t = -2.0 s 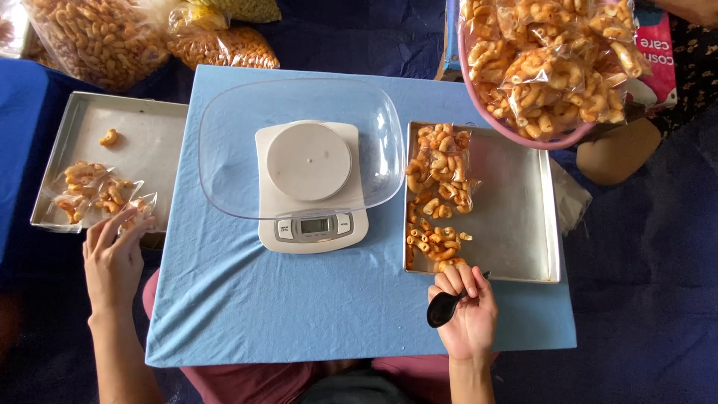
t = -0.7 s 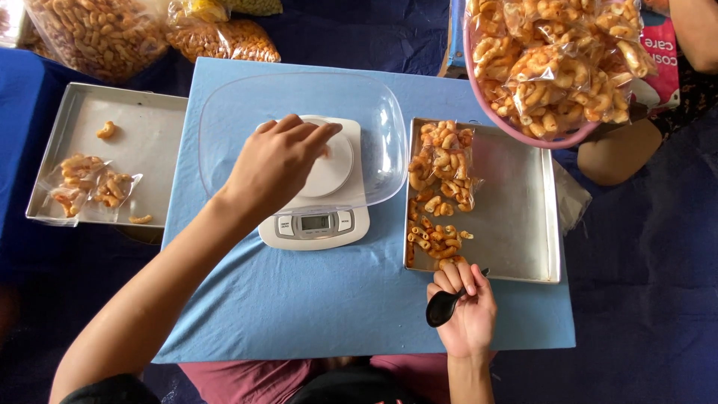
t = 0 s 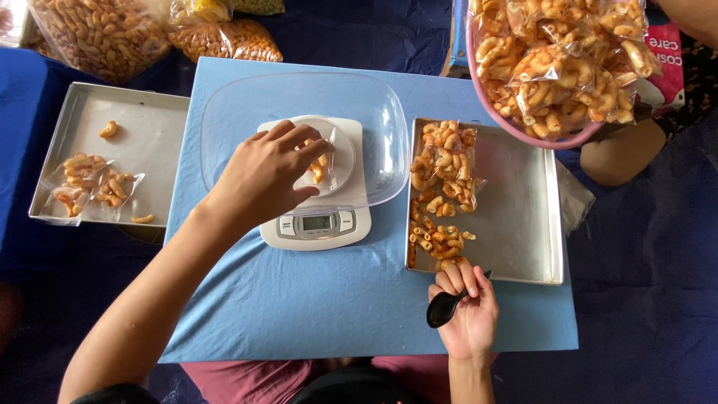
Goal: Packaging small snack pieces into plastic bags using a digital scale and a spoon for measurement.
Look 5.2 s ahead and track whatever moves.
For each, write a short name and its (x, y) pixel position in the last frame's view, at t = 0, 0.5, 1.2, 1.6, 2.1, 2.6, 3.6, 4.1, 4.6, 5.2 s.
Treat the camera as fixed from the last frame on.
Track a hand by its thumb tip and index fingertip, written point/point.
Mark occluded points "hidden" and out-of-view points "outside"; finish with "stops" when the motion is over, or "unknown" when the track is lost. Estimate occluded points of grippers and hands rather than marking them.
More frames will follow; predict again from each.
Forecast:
black plastic spoon: (451, 301) (451, 301) (451, 301) (451, 301) (448, 302) (454, 309) (473, 300) (480, 300) (491, 300) (490, 320)
small clear snack bag: (319, 160) (319, 160) (319, 160) (325, 169) (329, 168) (384, 257) (420, 287) (427, 293) (425, 290) (421, 291)
left hand: (313, 187)/(329, 141) (314, 184)/(325, 145) (304, 182)/(311, 168) (319, 163)/(337, 156) (323, 150)/(326, 144) (366, 250)/(371, 244) (401, 308)/(398, 282) (410, 300)/(414, 290) (414, 305)/(421, 277) (408, 293)/(412, 282)
right hand: (475, 269)/(479, 293) (476, 268)/(479, 294) (475, 269)/(478, 294) (473, 268)/(478, 294) (473, 270)/(476, 294) (438, 310)/(429, 291) (426, 291)/(437, 267) (427, 290)/(437, 270) (433, 283)/(449, 267) (438, 281)/(451, 268)

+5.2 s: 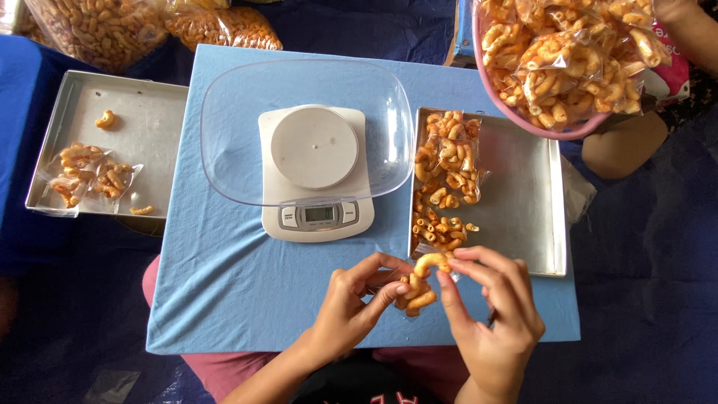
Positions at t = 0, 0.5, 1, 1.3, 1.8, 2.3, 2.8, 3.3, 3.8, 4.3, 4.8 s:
black plastic spoon: (491, 314) (486, 311) (482, 308) (476, 311) (483, 311) (477, 306) (482, 305) (486, 310) (488, 316) (485, 313) (484, 310)
small clear snack bag: (421, 285) (417, 285) (418, 284) (412, 288) (411, 289) (408, 287) (409, 296) (410, 299) (415, 296) (409, 287) (411, 283)
left hand: (408, 287)/(412, 276) (407, 289)/(402, 282) (411, 295)/(401, 266) (407, 293)/(404, 261) (404, 293)/(407, 259) (404, 291)/(399, 257) (396, 284)/(409, 260) (399, 291)/(397, 286) (399, 287)/(405, 267) (412, 299)/(411, 270) (411, 299)/(397, 277)
right hand: (438, 274)/(452, 262) (431, 285)/(442, 265) (426, 288)/(436, 271) (425, 292)/(433, 274) (424, 283)/(436, 279) (417, 294)/(426, 284) (422, 292)/(429, 283) (426, 300)/(426, 280) (426, 293)/(433, 277) (424, 294)/(427, 284) (421, 292)/(433, 274)

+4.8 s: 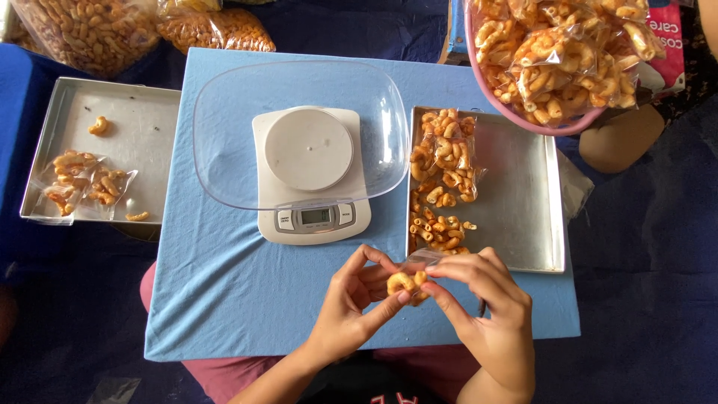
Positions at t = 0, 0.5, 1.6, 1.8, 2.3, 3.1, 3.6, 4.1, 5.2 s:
black plastic spoon: (481, 309) (454, 319) (460, 307) (455, 304) (470, 305) (450, 319) (452, 320) (459, 324) (469, 283)
left hand: (408, 299)/(394, 277) (407, 295)/(412, 271) (415, 312)/(421, 271) (423, 334)/(422, 272) (418, 311)/(420, 273) (419, 308)/(421, 276) (415, 300)/(414, 274) (407, 292)/(411, 273) (398, 295)/(386, 279)
right hand: (418, 292)/(430, 273) (411, 291)/(411, 271) (415, 294)/(416, 272) (410, 292)/(414, 272) (418, 290)/(423, 280) (421, 296)/(421, 281) (417, 297)/(416, 281) (430, 289)/(412, 270) (416, 290)/(426, 286)

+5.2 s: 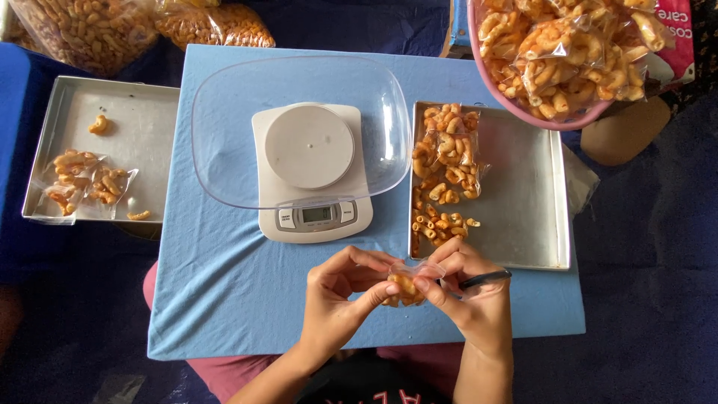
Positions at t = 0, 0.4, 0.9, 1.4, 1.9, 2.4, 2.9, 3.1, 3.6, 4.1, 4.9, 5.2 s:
black plastic spoon: (471, 282) (470, 288) (472, 292) (475, 297) (470, 297) (477, 299) (453, 343) (446, 334) (449, 329) (491, 303) (445, 319) (403, 367)
small clear snack bag: (404, 286) (405, 286) (406, 292) (403, 295) (401, 296) (401, 304) (398, 309) (400, 311) (393, 307) (393, 317) (377, 277) (380, 277)
left hand: (399, 293)/(387, 278) (394, 292)/(389, 281) (394, 298)/(379, 298) (390, 290)/(359, 257) (405, 297)/(421, 285) (402, 289)/(426, 282) (399, 290)/(419, 268) (402, 299)/(423, 299) (401, 309)/(413, 309) (393, 314)/(416, 293) (371, 272)/(356, 261) (378, 276)/(365, 273)
right hand: (417, 288)/(428, 285) (417, 286)/(426, 281) (418, 290)/(425, 284) (420, 287)/(420, 283) (415, 293)/(416, 284) (419, 288)/(422, 283) (417, 298)/(406, 277) (408, 294)/(399, 270) (408, 291)/(405, 274) (468, 257)/(472, 248) (397, 382)/(375, 362) (391, 370)/(373, 337)

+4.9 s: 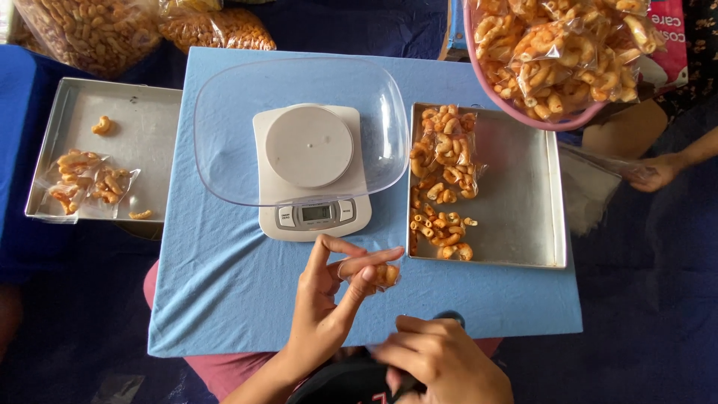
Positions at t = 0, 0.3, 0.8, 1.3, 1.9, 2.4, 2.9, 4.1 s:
black plastic spoon: (447, 320) (405, 367) (475, 301) (482, 294) (490, 310) (495, 321) (492, 320) (480, 312)
small clear snack bag: (379, 276) (383, 276) (394, 293) (401, 294) (404, 312) (411, 335) (419, 322) (425, 323)
left hand: (374, 271)/(359, 260) (380, 275)/(367, 273) (397, 291)/(397, 277) (392, 289)/(400, 270) (391, 298)/(376, 291) (386, 326)/(410, 325) (392, 330)/(410, 330) (397, 340)/(411, 324)
right hand: (399, 383)/(377, 362) (393, 371)/(375, 337) (406, 301)/(412, 276) (424, 285)/(427, 280) (430, 300)/(433, 291) (446, 332)/(446, 331) (477, 330)/(470, 301) (434, 330)/(434, 306)

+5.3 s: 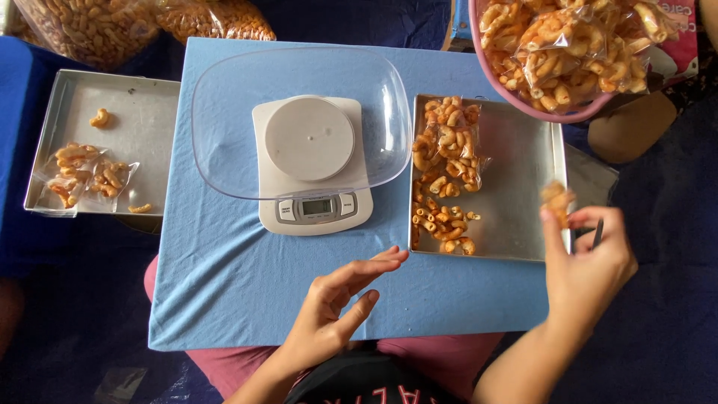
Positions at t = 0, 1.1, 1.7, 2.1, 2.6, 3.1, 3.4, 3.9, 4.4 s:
black plastic spoon: (595, 233) (560, 323) (541, 313) (538, 309) (536, 307) (420, 320) (409, 322) (434, 308) (471, 301)
small clear snack bag: (556, 202) (521, 156) stops
small clear snack bag: (111, 177) (111, 177) (111, 177) (116, 178) hidden (323, 288) (359, 301) (396, 259) (403, 275)
left hand: (376, 304)/(400, 270) (76, 197)/(49, 174) (132, 199)/(112, 171) (123, 187)/(123, 174) (106, 188)/(100, 167) (318, 316)/(344, 291) (354, 324)/(388, 288) (418, 320)/(392, 248) (404, 298)/(403, 280)
right hand: (545, 216)/(571, 224) (655, 305)/(546, 293) (607, 292)/(517, 293) (598, 286)/(510, 290) (576, 277)/(541, 301) (371, 341)/(371, 286) (370, 313)/(367, 296) (405, 280)/(411, 256) (412, 293)/(432, 259)

